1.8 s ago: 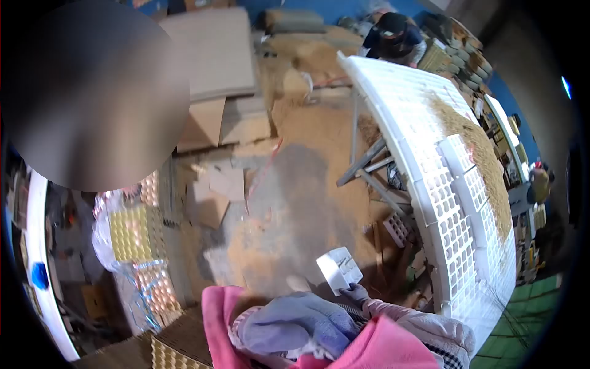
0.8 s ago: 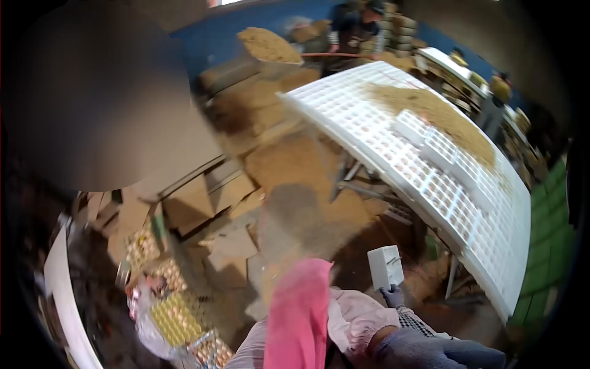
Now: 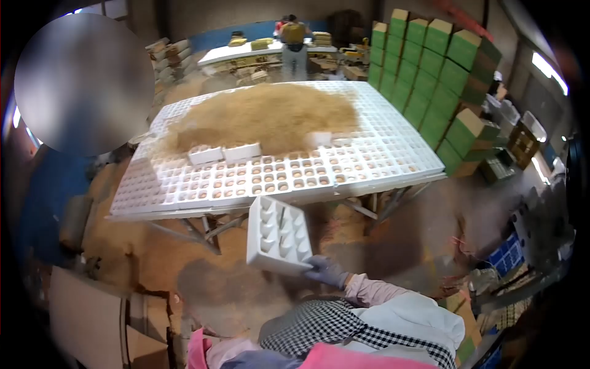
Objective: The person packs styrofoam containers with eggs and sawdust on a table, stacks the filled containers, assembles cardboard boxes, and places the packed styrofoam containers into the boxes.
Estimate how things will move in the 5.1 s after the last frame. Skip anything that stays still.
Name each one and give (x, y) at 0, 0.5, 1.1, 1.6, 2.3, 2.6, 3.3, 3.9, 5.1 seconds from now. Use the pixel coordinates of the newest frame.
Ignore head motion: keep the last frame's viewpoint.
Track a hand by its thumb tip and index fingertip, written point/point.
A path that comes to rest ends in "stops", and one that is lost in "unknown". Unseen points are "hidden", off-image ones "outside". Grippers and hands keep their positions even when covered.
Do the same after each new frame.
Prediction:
empty white styrofoam egg tray: (279, 236) (319, 178) (319, 159) (318, 161) (316, 162) (316, 162) (316, 162) (316, 162) hidden
tangle of pink and clear plastic strips: hidden (243, 103) (243, 103) (238, 102) (230, 102) (293, 104) (176, 196) (152, 247) (121, 280)
small colorful wrapper: hidden hidden hidden hidden (177, 159) (187, 168) (169, 205) (132, 250) (116, 280)
left hand: (265, 294)/(270, 287) (394, 249)/(410, 232) (187, 173)/(182, 171) (187, 156)/(187, 152) (167, 158)/(167, 157) (187, 174)/(182, 173) (176, 209)/(177, 205) (135, 251)/(139, 250) (115, 288)/(120, 286)
right hand: (305, 274)/(306, 264) (333, 210)/(336, 202) (329, 177)/(334, 160) (236, 109)/(233, 102) (234, 88)/(234, 89) (313, 94)/(312, 88) (173, 189)/(170, 187) (131, 245)/(132, 245) (110, 268)/(114, 273)

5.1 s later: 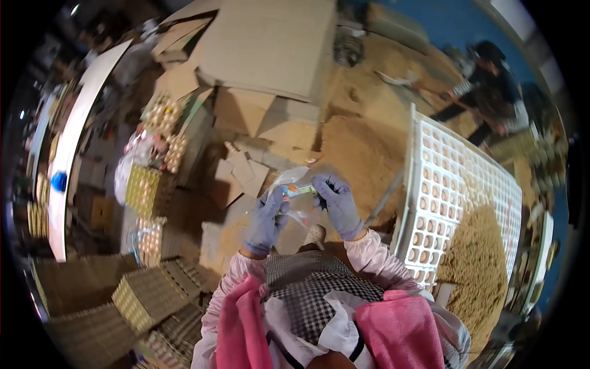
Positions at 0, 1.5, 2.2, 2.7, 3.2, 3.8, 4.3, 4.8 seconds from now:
tangle of pink and clear plastic strips: (293, 212) (194, 332) outside (190, 359) (169, 310) (136, 235) hidden hidden
small colorful wrapper: (297, 191) (176, 324) (205, 321) (199, 352) hidden hidden hidden hidden
left hand: (280, 193)/(287, 192) (186, 334)/(187, 327) outside (190, 361)/(192, 358) (172, 316)/(172, 316) (136, 256)/(137, 243) (91, 166)/(94, 162) (166, 221)/(174, 217)
right hand: (319, 180)/(312, 181) (169, 328)/(178, 329) (202, 319)/(207, 318) (200, 356)/(205, 355) (175, 338)/(181, 333) (144, 241)/(144, 240) (110, 190)/(115, 174) (206, 293)/(223, 296)

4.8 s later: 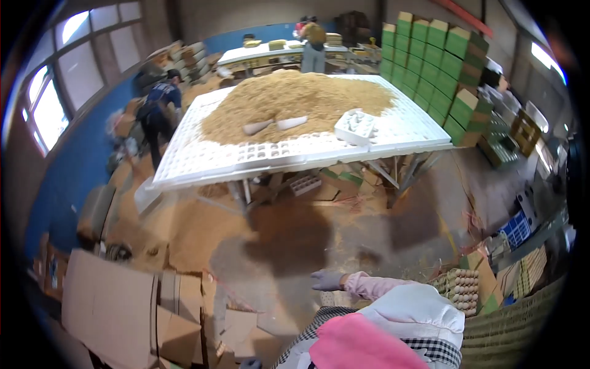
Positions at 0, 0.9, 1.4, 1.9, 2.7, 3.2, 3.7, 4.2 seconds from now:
empty white styrofoam egg tray: (355, 127) (358, 114) (353, 111) (299, 98) (345, 87) (347, 88) (368, 96) (374, 103)
left hand: (258, 346)/(254, 342) (346, 118)/(344, 114) (345, 113)/(332, 103) (312, 107)/(300, 100) (358, 97)/(353, 97) (357, 94)/(348, 94) (378, 104)/(371, 100) (383, 111)/(376, 110)
right hand: (313, 289)/(311, 276) (357, 142)/(361, 128) (369, 130)/(363, 118) (402, 126)/(402, 121) (408, 131)/(410, 126) (417, 128)/(418, 123) (428, 127)/(430, 123) (428, 128)/(429, 125)

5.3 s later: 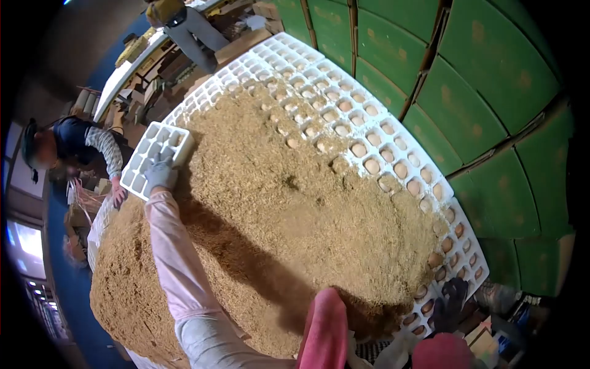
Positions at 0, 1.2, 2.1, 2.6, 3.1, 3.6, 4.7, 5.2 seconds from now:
empty white styrofoam egg tray: (157, 161) (307, 256) (401, 177) (321, 327) (419, 195) (432, 303) (444, 320) outside
left hand: (175, 168)/(174, 155) (347, 242)/(317, 234) (427, 208)/(419, 195) (360, 312)/(334, 306) (446, 199)/(431, 192) (440, 325)/(438, 311) (458, 334)/(454, 323) outside
right hand: (441, 302)/(447, 286) (469, 286)/(474, 275) (466, 286)/(469, 278) (466, 287)/(473, 275) (473, 280)/(483, 264) (485, 284)/(492, 267) (475, 302)/(488, 282) outside

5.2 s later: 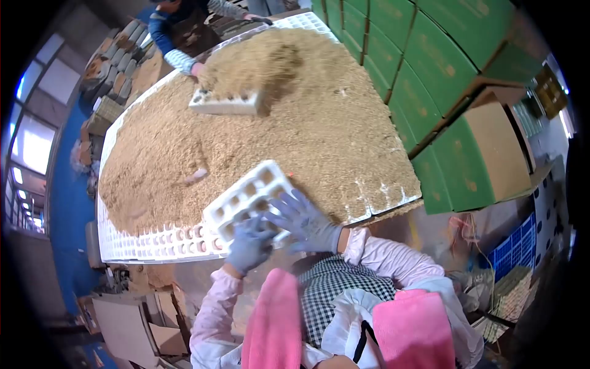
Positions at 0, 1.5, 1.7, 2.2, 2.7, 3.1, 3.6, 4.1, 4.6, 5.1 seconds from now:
empty white styrofoam egg tray: (251, 205) (381, 156) (344, 178) (325, 172) (296, 85) (260, 89) (230, 122) (162, 151) (186, 118) (135, 173)
left hand: (271, 246)/(275, 232) (303, 219)/(299, 200) (252, 229)/(240, 216) (209, 230)/(199, 221) (207, 229)/(200, 221) (208, 229)/(197, 218) (161, 232)/(151, 226) (160, 235)/(149, 231) (147, 191)/(146, 182) (122, 215)/(122, 213)
right hand: (287, 244)/(269, 213) (353, 192)/(364, 158) (309, 217)/(320, 189) (295, 217)/(295, 189) (258, 102)/(269, 80) (232, 111)/(240, 88) (181, 153)/(197, 135) (131, 182)/(133, 169) (152, 146)/(160, 123) (107, 198)/(107, 182)

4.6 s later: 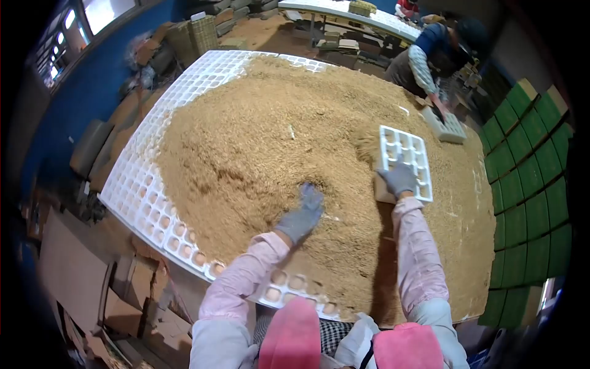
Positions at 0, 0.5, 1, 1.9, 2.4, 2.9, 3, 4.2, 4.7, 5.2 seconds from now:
empty white styrofoam egg tray: (404, 164) (244, 136) (377, 206) (331, 235) (220, 253) (313, 276) stops
long pink plastic string: hidden (280, 129) (280, 129) (180, 143) hidden hidden hidden hidden hidden hidden
styrofoam tray filled with eggs and sawdust: (398, 210) (398, 210) (398, 210) (398, 210) (398, 210) (398, 210) (401, 199) (476, 275) (482, 271) (482, 271)
left hand: (322, 212)/(321, 197) (189, 179)/(187, 174) (235, 211)/(237, 189) (129, 185)/(129, 179) (145, 272)/(141, 268) (332, 247)/(330, 230) (334, 246)/(329, 233) (251, 181)/(237, 182) (257, 230)/(246, 198) (249, 209)/(244, 212)
right hand: (378, 170)/(403, 154) (216, 157)/(231, 132) (345, 210)/(382, 194) (306, 272)/(328, 239) (225, 288)/(209, 268) (396, 251)/(396, 245) (395, 240)/(401, 232) (476, 302)/(472, 295) (408, 237)/(403, 231) (360, 205)/(370, 203)

